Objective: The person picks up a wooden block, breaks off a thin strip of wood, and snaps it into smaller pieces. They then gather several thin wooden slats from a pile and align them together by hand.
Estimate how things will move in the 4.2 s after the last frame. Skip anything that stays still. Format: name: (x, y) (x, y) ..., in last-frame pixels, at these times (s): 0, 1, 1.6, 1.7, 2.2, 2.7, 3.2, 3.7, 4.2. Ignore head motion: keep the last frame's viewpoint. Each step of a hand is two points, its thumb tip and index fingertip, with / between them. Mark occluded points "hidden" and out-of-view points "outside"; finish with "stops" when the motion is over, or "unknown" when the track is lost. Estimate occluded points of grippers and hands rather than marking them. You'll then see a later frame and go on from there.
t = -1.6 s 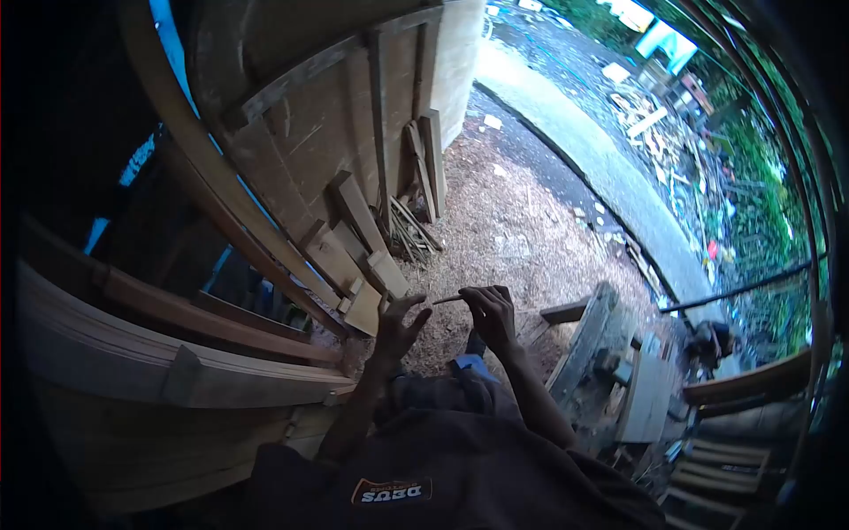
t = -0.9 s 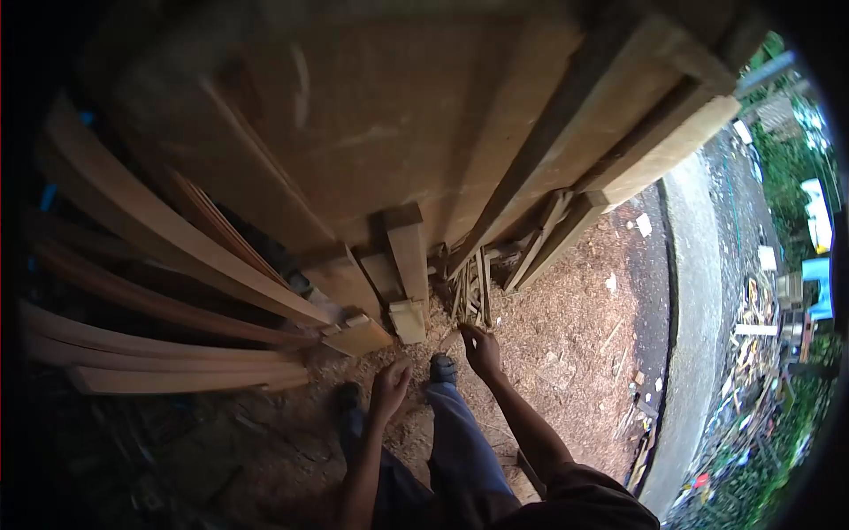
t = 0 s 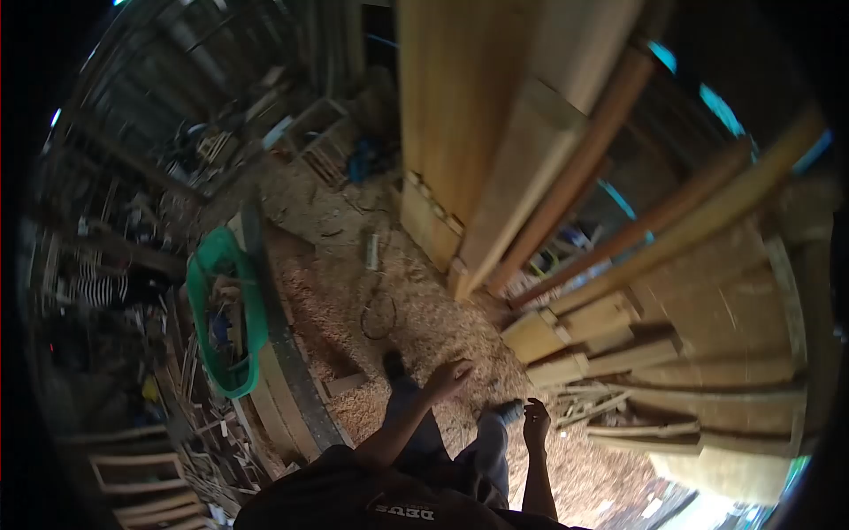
thin pale wooden stick: hidden (228, 277) (228, 277) (228, 277) (223, 321) (214, 322) hidden hidden hidden
brown wooden stick: hidden (201, 275) (201, 275) (201, 275) (201, 275) (201, 275) (207, 291) (208, 263) hidden
left hand: (473, 372)/(473, 364) (274, 223)/(275, 221) (257, 267)/(247, 271) (258, 277)/(243, 287) (228, 327)/(225, 328) (228, 343)/(224, 346) (203, 317)/(199, 318) (205, 314)/(200, 316) (208, 363)/(203, 369)
right hand: (529, 406)/(528, 398) (317, 185)/(321, 183) (290, 222)/(290, 220) (288, 243)/(289, 239) (251, 293)/(253, 289) (216, 293)/(214, 292) (205, 281)/(200, 281) (205, 262)/(203, 261) (198, 306)/(190, 307)

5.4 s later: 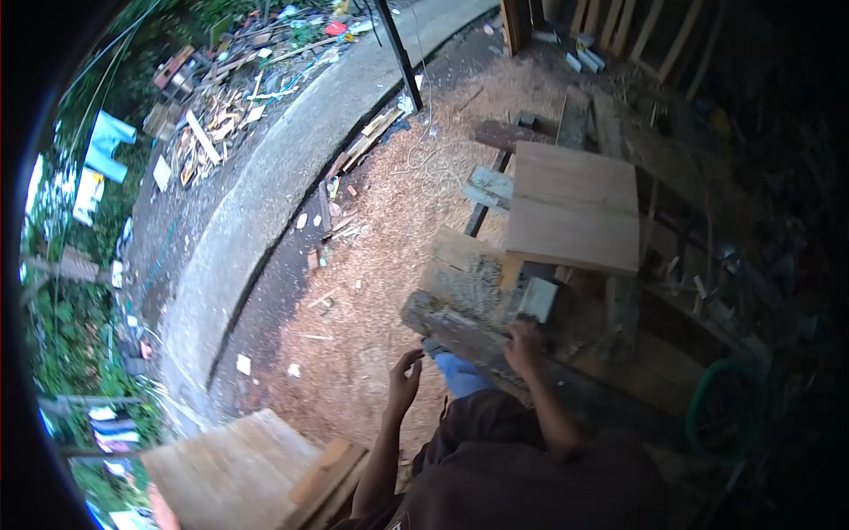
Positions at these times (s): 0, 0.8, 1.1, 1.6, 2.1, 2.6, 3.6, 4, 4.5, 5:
pale rectangular wooden block: (536, 299) (515, 252) (452, 134) (450, 53) (479, 7) outside (566, 23) (566, 31) stops
bundle of wooden sticks with a crosspiece: hidden hidden hidden hidden (548, 40) (548, 40) (548, 40) (548, 40) (544, 38) (559, 22)
left hand: (420, 359)/(420, 349) (478, 241)/(493, 224) (445, 145)/(454, 131) (447, 53)/(446, 51) outside/(474, 4) outside (555, 12)/(555, 11) (554, 31)/(554, 30) (545, 40)/(547, 41) (557, 27)/(561, 25)
right hand: (503, 341)/(505, 328) (488, 268)/(529, 261) (427, 150)/(464, 139) (430, 65)/(452, 52) (470, 10)/(482, 0) outside (562, 17)/(568, 15) (562, 26)/(569, 23) (557, 31)/(558, 28) (563, 26)/(562, 23)

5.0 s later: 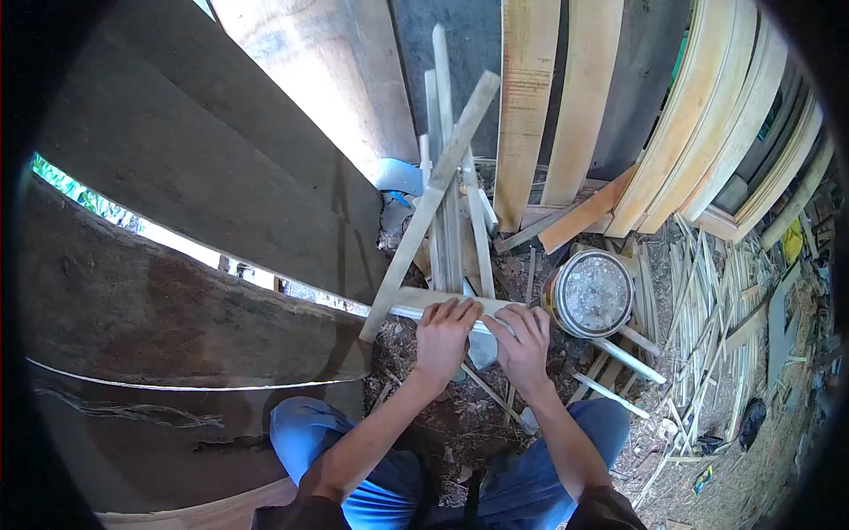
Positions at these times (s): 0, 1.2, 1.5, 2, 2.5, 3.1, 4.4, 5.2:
bundle of wooden sticks with a crosspiece: (444, 225) (415, 158) stops
wooden rack with three white crossboards: (617, 367) (617, 367) (617, 367) (616, 372) (623, 376) (514, 352) (447, 257) (429, 226)
left hand: (463, 332)/(477, 305) (508, 327)/(507, 295) (539, 377)/(545, 344) (545, 399)/(555, 370) (540, 392)/(569, 361) (490, 340)/(492, 311) (435, 282)/(422, 238) (453, 293)/(444, 261)
right hand: (499, 335)/(488, 319) (537, 363)/(539, 345) (581, 375)/(595, 356) (599, 388)/(600, 373) (624, 381)/(638, 369) (560, 393)/(582, 357) (483, 306)/(478, 287) (496, 316)/(496, 292)

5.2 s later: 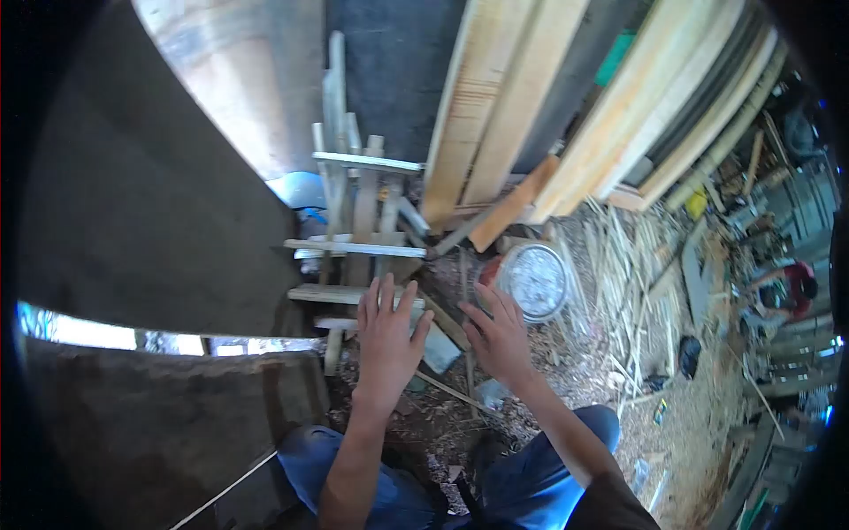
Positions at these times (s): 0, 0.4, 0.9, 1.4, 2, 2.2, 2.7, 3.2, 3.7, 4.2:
long thin wooden strip: (458, 394) (458, 394) (458, 394) (449, 380) (524, 391) (553, 394) (588, 382) (508, 356) (537, 295) (528, 225)
left hand: (430, 316)/(411, 285) (512, 372)/(513, 343) (460, 394)/(461, 369) (464, 389)/(463, 363) (521, 399)/(532, 369) (547, 396)/(551, 375) (585, 388)/(586, 380) (524, 375)/(538, 358) (539, 365)/(553, 340) (528, 367)/(542, 341)
right hand: (469, 328)/(465, 305) (541, 376)/(544, 360) (479, 408)/(480, 386) (474, 401)/(477, 376) (543, 405)/(551, 401) (575, 405)/(582, 402) (626, 394)/(633, 387) (570, 385)/(571, 376) (567, 376)/(568, 362) (543, 357)/(552, 332)

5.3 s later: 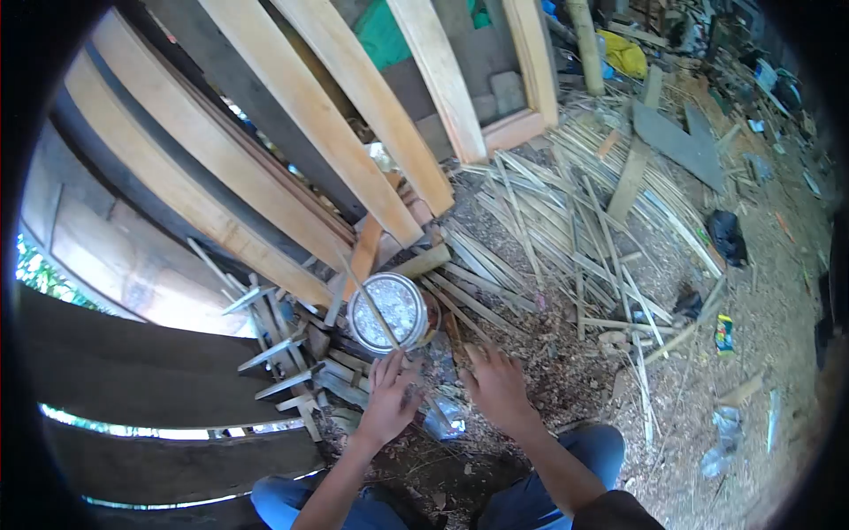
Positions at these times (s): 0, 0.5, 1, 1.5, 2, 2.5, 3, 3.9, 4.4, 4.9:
flat wooden slat: (478, 307) (478, 307) (478, 307) (478, 307) (478, 307) (470, 301) (383, 291) (377, 299) stops
left hand: (422, 395)/(420, 360) (436, 370)/(440, 334) (438, 322)/(440, 290) (420, 321)/(421, 293) (420, 321)/(416, 292) (425, 336)/(417, 302) (390, 322)/(382, 293) (435, 306)/(435, 286) stops
right hand: (463, 372)/(471, 346) (487, 357)/(493, 334) (483, 342)/(488, 327) (484, 331)/(490, 309) (497, 342)/(505, 321) (501, 340)/(508, 330) (417, 347)/(419, 323) (496, 315)/(505, 292) (503, 315)/(507, 292) (512, 326)/(524, 309)

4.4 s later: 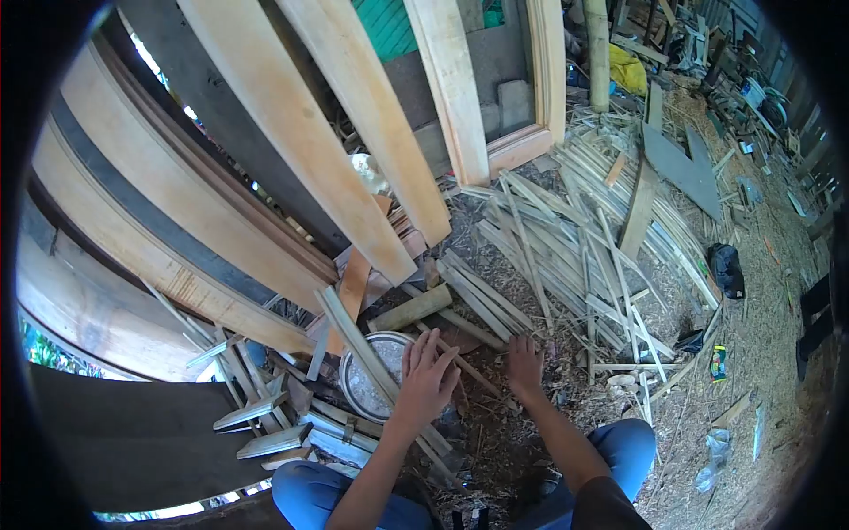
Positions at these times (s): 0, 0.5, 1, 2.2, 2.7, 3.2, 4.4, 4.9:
bunch of flat wooden slats: (475, 322) (488, 333) (496, 326) (383, 351) (397, 367) (397, 367) (397, 367) (370, 350)
bunch of thin wooden slats: (488, 294) (488, 294) (488, 294) (488, 294) (488, 294) (493, 303) (477, 321) (415, 357)
left hand: (456, 372)/(455, 349) (451, 375)/(449, 352) (482, 389)/(466, 346) (425, 379)/(401, 348) (489, 369)/(485, 343) (489, 366)/(487, 341) (471, 387)/(463, 345) (403, 387)/(372, 352)
right hand: (510, 362)/(515, 338) (527, 381)/(539, 361) (532, 399)/(545, 394) (455, 417)/(452, 375) (529, 362)/(537, 332) (523, 358)/(532, 342) (504, 396)/(514, 388) (446, 418)/(454, 419)

